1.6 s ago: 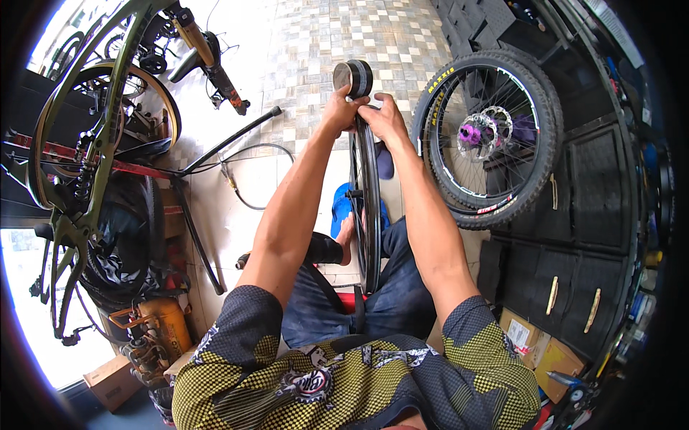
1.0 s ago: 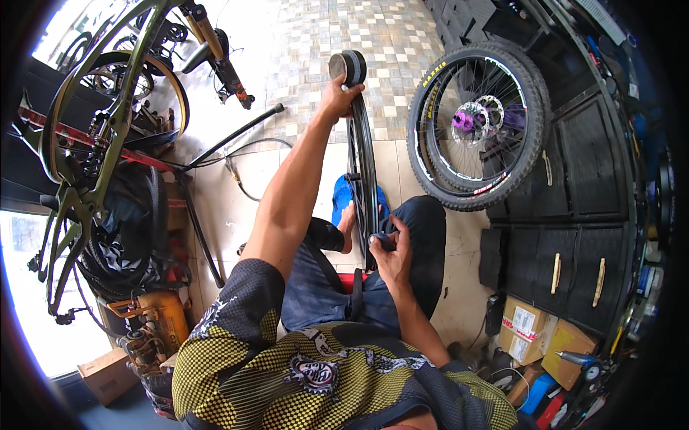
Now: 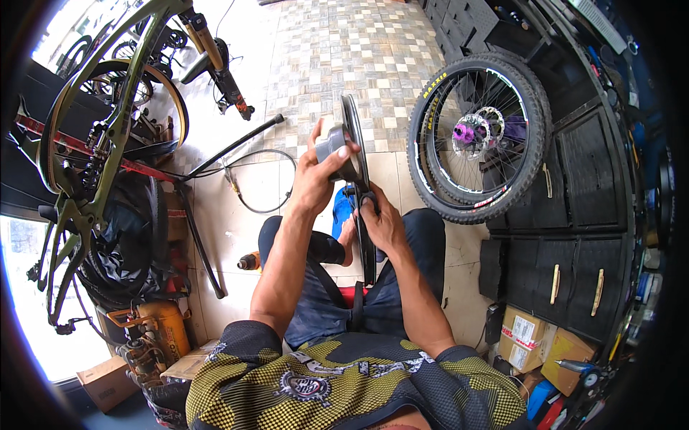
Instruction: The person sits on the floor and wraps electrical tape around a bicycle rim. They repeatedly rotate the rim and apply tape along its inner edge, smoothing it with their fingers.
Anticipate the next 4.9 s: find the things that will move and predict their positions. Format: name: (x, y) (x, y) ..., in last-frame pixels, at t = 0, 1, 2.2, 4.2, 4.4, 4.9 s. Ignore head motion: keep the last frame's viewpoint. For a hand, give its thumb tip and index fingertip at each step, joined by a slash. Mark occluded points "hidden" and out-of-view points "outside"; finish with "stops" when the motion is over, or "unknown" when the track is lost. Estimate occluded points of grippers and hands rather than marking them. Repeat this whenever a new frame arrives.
black tape roll: (338, 154) (324, 32) (345, 69) (344, 83) (352, 81) (349, 80)
small dark blue cloth: (368, 200) (373, 214) (374, 216) (385, 205) (378, 126) (378, 138)
left hand: (344, 152)/(348, 141) (348, 58)/(335, 49) (363, 89)/(350, 84) (360, 101)/(354, 104) (367, 99)/(362, 100) (365, 97)/(360, 99)
right hand: (364, 200)/(370, 183) (368, 213)/(375, 195) (370, 213)/(375, 196) (375, 204)/(390, 175) (364, 124)/(382, 108) (366, 136)/(385, 121)

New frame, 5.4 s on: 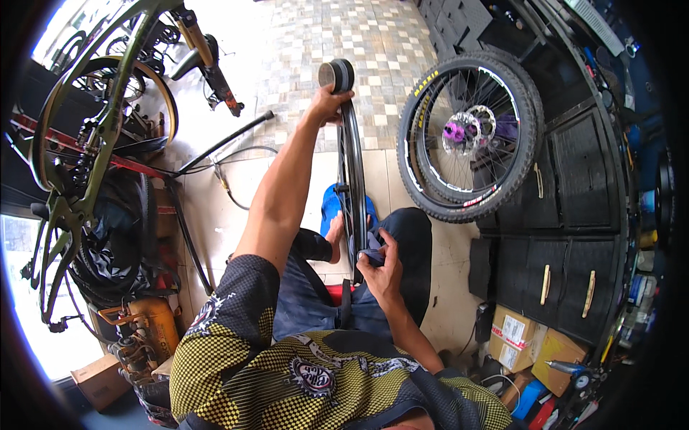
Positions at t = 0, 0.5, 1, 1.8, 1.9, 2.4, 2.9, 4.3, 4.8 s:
black tape roll: (336, 76) (345, 128) (327, 174) (319, 87) (327, 77) (347, 27) (337, 30) (337, 60) (336, 67)
black tireless bicycle wheel rim: (353, 188) (356, 191) (349, 183) (350, 182) (350, 181) (352, 177) (352, 174) stops
small dark blue cloth: (372, 253) (371, 188) (362, 197) (360, 207) (360, 206) (364, 210) stops
left hand: (354, 94)/(348, 96) (358, 150)/(351, 140) (349, 196)/(348, 185) (315, 82)/(327, 72) (314, 58)/(335, 56) (349, 11)/(356, 16) (349, 37)/(342, 33) (353, 74)/(346, 72) (352, 82)/(344, 81)
right hand: (363, 253)/(383, 229) (356, 192)/(373, 168) (354, 203)/(360, 180) (357, 207)/(363, 186) (357, 207)/(363, 186) (358, 208)/(367, 188) (359, 210)/(368, 189) stops

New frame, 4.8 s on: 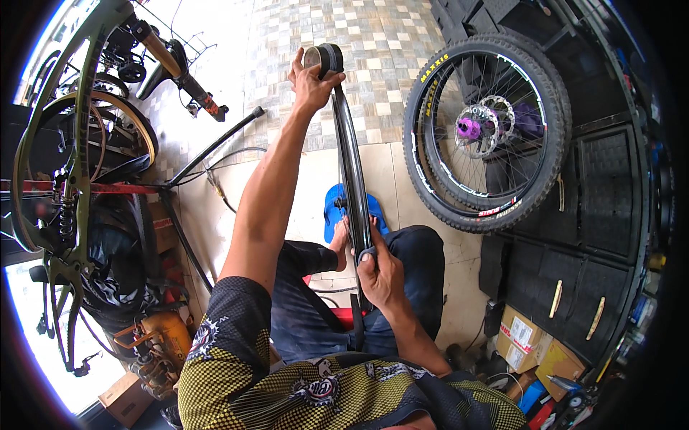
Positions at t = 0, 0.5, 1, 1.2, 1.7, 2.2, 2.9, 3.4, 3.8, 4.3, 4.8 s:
black tape roll: (323, 60) (325, 68) (331, 70) (328, 70) (332, 72) (330, 73) (351, 78) (332, 193) (319, 220) (323, 209) (310, 58)
black tireless bicycle wheel rim: (353, 199) (353, 200) (355, 200) (352, 201) (357, 203) (356, 203) (366, 208) (349, 222) (348, 220) stops
small dark blue cloth: (367, 254) (366, 253) (368, 252) (366, 254) (365, 130) (364, 121) (393, 262) (370, 235) (365, 241) (357, 244) (362, 247)
left hand: (344, 78)/(335, 76) (347, 84)/(338, 81) (348, 87)/(338, 82) (343, 88)/(335, 89) (348, 88)/(344, 90) (351, 88)/(347, 89) (366, 100)/(358, 97) (352, 213)/(347, 197) (357, 240)/(354, 223) (332, 216)/(343, 192) (302, 18)/(331, 26)
right hand: (364, 253)/(371, 221) (364, 253)/(372, 221) (366, 252)/(373, 221) (363, 255)/(371, 223) (348, 134)/(370, 109) (350, 123)/(365, 107) (376, 260)/(403, 230) (354, 234)/(367, 210) (354, 244)/(362, 215) (351, 247)/(360, 217) (356, 248)/(363, 221)

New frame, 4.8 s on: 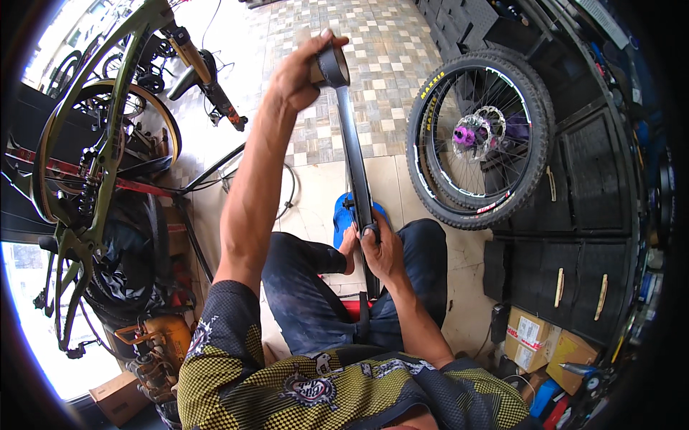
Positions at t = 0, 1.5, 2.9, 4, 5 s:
black tape roll: (329, 67) (329, 50) (337, 80) (335, 87) (338, 88)
black tireless bicycle wheel rim: (361, 204) (362, 189) (362, 184) (361, 200) (364, 196)
small dark blue cloth: (370, 231) (376, 236) (375, 235) (384, 232) (383, 208)
left hand: (325, 36)/(345, 44) (348, 65)/(338, 59) (356, 94)/(347, 88) (355, 100)/(349, 104) (356, 100)/(351, 104)
right hand: (365, 230)/(371, 209) (371, 233)/(376, 209) (371, 233)/(377, 207) (373, 229)/(386, 198) (371, 213)/(385, 189)

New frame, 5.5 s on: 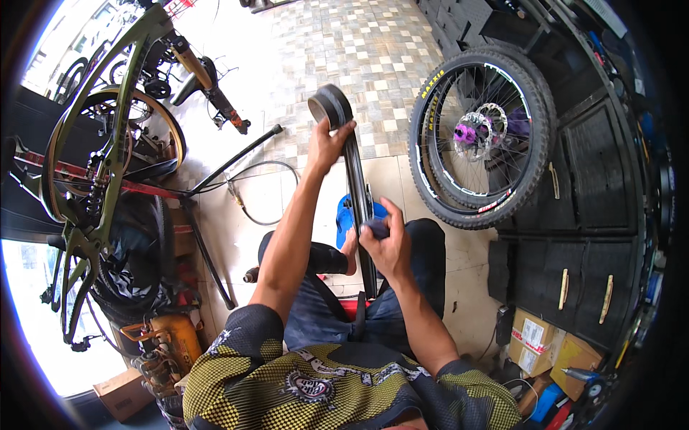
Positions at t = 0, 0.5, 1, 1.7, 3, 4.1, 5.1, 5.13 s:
black tape roll: (331, 107) (323, 210) (323, 232) (313, 199) (303, 58) (320, 82) (320, 92) (320, 91)
black tireless bicycle wheel rim: (358, 202) (350, 201) (349, 199) (343, 195) (351, 196) stops
small dark blue cloth: (377, 228) (369, 228) (369, 233) hidden (366, 236) stops
left hand: (354, 125)/(347, 125) (360, 221)/(354, 206) (353, 254)/(347, 240) (340, 223)/(332, 191) (333, 77)/(327, 67) (344, 99)/(331, 95) (341, 109)/(334, 100) (341, 108)/(334, 99)
right hand: (364, 229)/(383, 202) (357, 228)/(364, 205) (359, 234)/(364, 208) (350, 231)/(360, 207) (361, 234)/(368, 213) (360, 230)/(368, 207) stops

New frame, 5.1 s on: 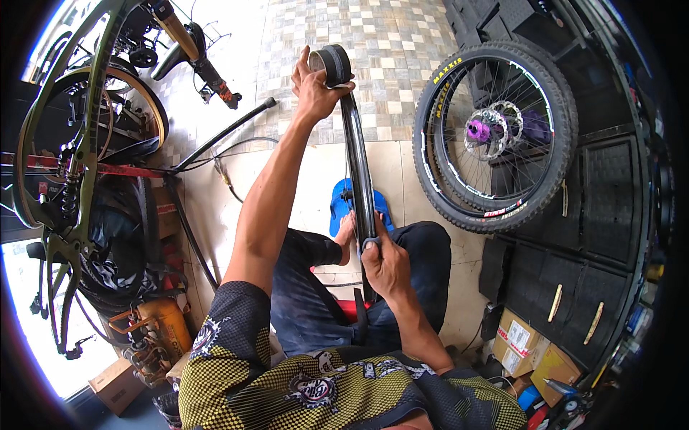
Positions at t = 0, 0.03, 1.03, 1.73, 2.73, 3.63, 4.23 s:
black tape roll: (329, 66) (329, 64) (331, 60) (329, 66) (333, 68) (347, 92) (326, 199)
small dark blue cloth: (370, 243) (370, 243) (370, 240) (371, 240) (375, 147) (387, 204) (370, 221)
left hand: (352, 88)/(344, 76) (352, 87)/(344, 76) (356, 83)/(342, 80) (350, 86)/(337, 87) (355, 87)/(348, 85) (370, 115)/(359, 111) (360, 213)/(356, 201)
right hand: (368, 240)/(376, 210) (368, 240)/(376, 210) (368, 239)/(377, 207) (366, 239)/(373, 212) (347, 105)/(365, 97) (375, 202)/(396, 178) (356, 222)/(364, 201)

